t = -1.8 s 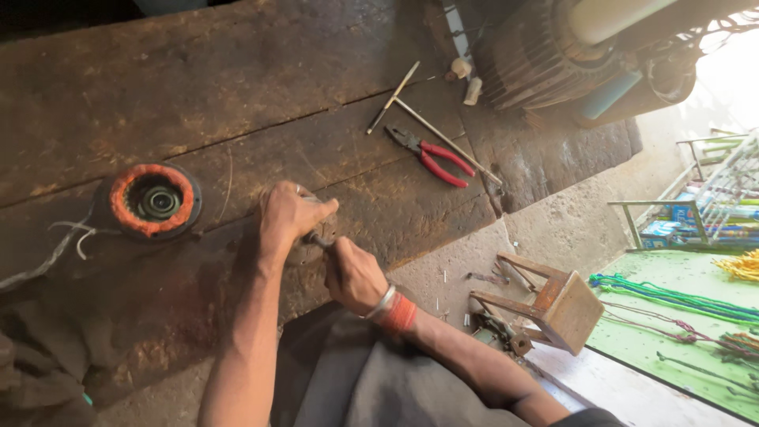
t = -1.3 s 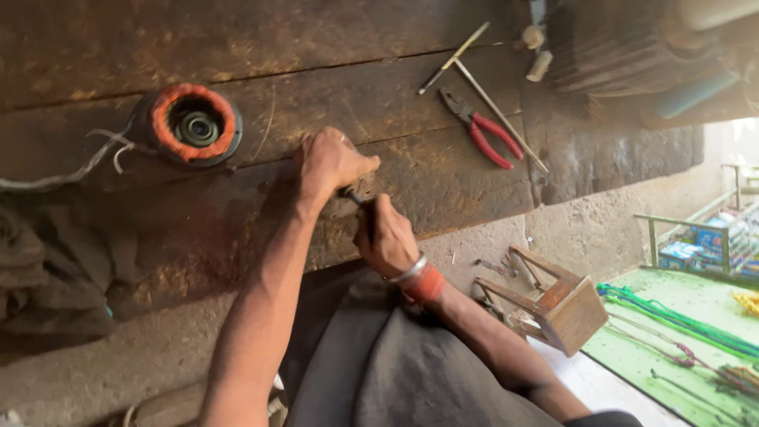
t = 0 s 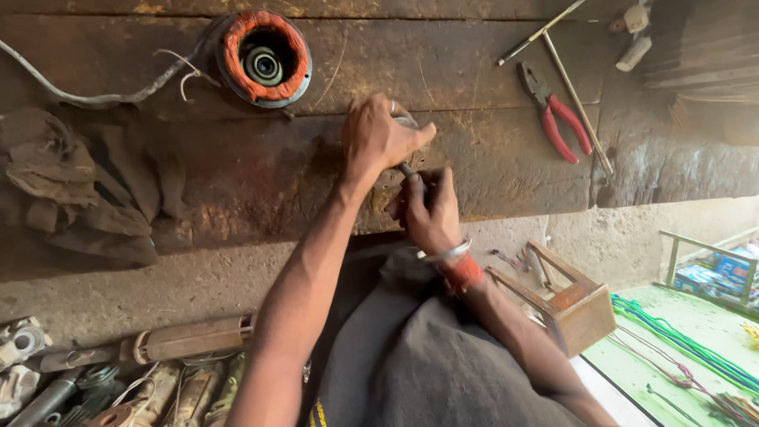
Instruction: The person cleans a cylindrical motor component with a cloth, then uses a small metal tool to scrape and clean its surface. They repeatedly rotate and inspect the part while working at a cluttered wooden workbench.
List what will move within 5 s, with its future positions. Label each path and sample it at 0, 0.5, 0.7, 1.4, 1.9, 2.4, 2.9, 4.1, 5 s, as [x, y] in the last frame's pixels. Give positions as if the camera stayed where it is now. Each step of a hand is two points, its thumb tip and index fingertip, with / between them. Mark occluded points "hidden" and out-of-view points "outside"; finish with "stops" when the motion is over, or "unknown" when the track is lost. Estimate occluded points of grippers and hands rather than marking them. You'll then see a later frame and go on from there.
round rusty motor end cover: [391, 154] [385, 144] [381, 140] [382, 163] [381, 148] [368, 168] [371, 156] [397, 162] [408, 173]
cylindrical motor rotor with shaft: [402, 166] [397, 160] [394, 163] [385, 174] [381, 180] [377, 186] [379, 176] [396, 170] [405, 188]
folded reddish-brown sandpaper: [420, 187] [414, 178] [405, 164] [414, 196] [408, 202] [402, 207] [408, 197] [414, 182] [430, 211]
left hand: [427, 127]/[404, 126] [403, 124]/[377, 123] [394, 126]/[369, 133] [368, 136]/[356, 144] [414, 142]/[371, 123] [401, 126]/[362, 124] [402, 128]/[361, 126] [400, 134]/[369, 135] [401, 142]/[381, 150]
right hand: [407, 167]/[412, 171] [405, 170]/[410, 173] [400, 166]/[411, 169] [400, 174]/[404, 175] [391, 196]/[396, 178] [387, 191]/[400, 186] [392, 183]/[401, 181] [408, 186]/[419, 185] [421, 194]/[426, 199]

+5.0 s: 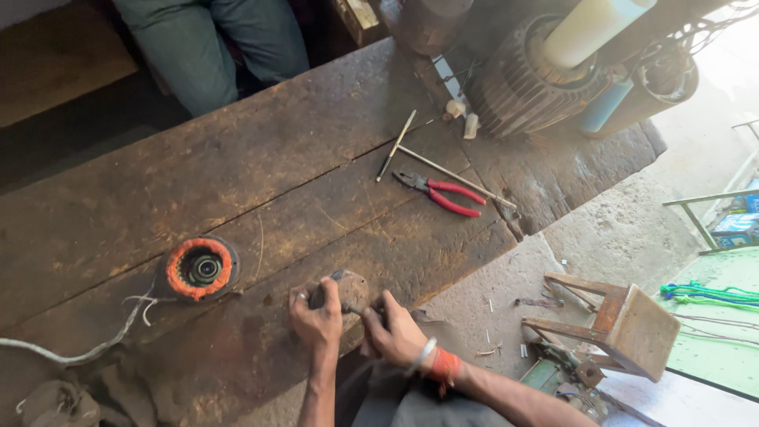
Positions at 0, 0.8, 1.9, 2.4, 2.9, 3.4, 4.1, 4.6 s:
round rusty motor end cover: [344, 294] [337, 294] [328, 284] [328, 289] [329, 293] [327, 293] [323, 284] [328, 289]
cylindrical motor rotor with shaft: [347, 307] [341, 305] [337, 291] [334, 301] [334, 302] [332, 303] hidden hidden
folded reddish-brown sandpaper: [375, 316] [362, 319] [345, 307] [348, 315] [351, 314] [350, 316] [338, 311] [345, 321]
left hand: [324, 275]/[316, 288] [355, 265]/[331, 263] [343, 260]/[321, 264] stops
right hand: [359, 306]/[369, 306] [350, 318]/[361, 308] [342, 309]/[351, 301] [348, 319]/[350, 307] [339, 310]/[351, 305] [340, 315]/[350, 308] [342, 317]/[350, 309] [344, 320]/[343, 308]

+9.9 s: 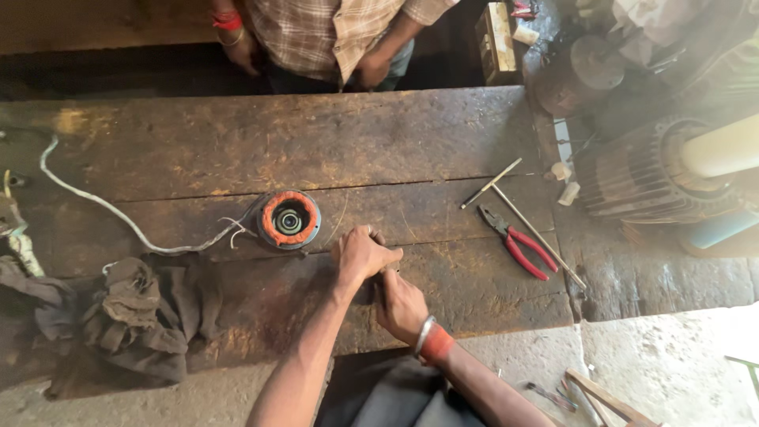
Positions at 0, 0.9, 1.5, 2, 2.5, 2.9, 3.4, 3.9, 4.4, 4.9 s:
round rusty motor end cover: [375, 261] [383, 271] [378, 265] [378, 281] [375, 267] [379, 274] [359, 258] [407, 304] [385, 322] [401, 333]
cylindrical motor rotor with shaft: hidden [382, 285] [381, 287] [380, 289] [380, 282] [384, 286] [367, 274] [384, 305] [378, 322] [401, 335]
folded reddish-brown sandpaper: [381, 288] [398, 300] [396, 301] [394, 302] [409, 308] [410, 299] [440, 303] [453, 275] stops
left hand: [400, 253]/[383, 246] [399, 253]/[376, 247] [403, 261]/[379, 244] [399, 255]/[377, 253] [401, 254]/[378, 252] [385, 242]/[365, 250] [361, 241]/[346, 243] [392, 328]/[381, 326] [403, 342]/[387, 297] [417, 344]/[413, 293]
right hand: [385, 297]/[392, 292] [386, 292]/[392, 293] [378, 302]/[381, 290] [381, 296]/[387, 291] [399, 310]/[404, 310] [397, 287]/[401, 290] [429, 296]/[430, 288] [393, 321]/[395, 283] [382, 370]/[379, 298] [393, 364]/[404, 295]

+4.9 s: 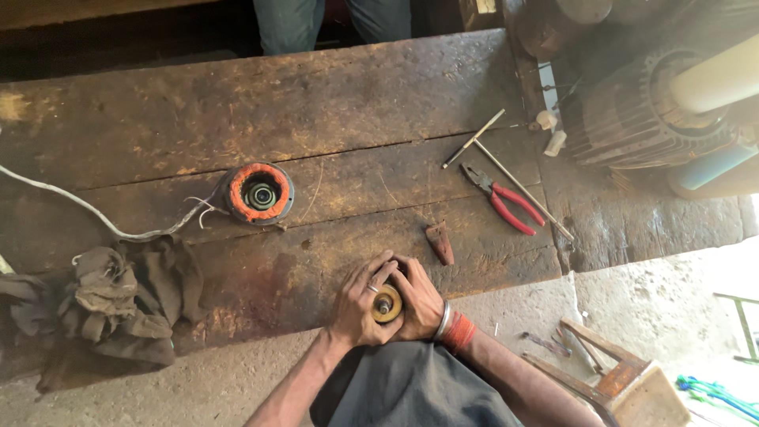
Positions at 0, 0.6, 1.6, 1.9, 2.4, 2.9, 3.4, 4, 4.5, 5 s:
round rusty motor end cover: [384, 301] [381, 288] [381, 282] [377, 272] [432, 365] outside [428, 421] [421, 403] [444, 341] [431, 334]
cylindrical motor rotor with shaft: [384, 304] [382, 292] [383, 285] [417, 260] [474, 353] outside outside [474, 389] [466, 387] [459, 385]
left hand: [401, 311]/[392, 262] [395, 297]/[387, 260] [398, 322]/[376, 243] [394, 327]/[361, 230] [442, 409]/[452, 315] outside/[461, 386] outside/[437, 373] outside/[437, 340] outside/[447, 280] [437, 391]/[458, 286]
right hand: [380, 331]/[385, 264] [374, 309]/[375, 256] [381, 307]/[361, 258] [418, 279]/[423, 227] [477, 398]/[438, 327] outside/[476, 395] outside/[470, 394] outside/[438, 396] [476, 375]/[442, 317] outside/[429, 332]

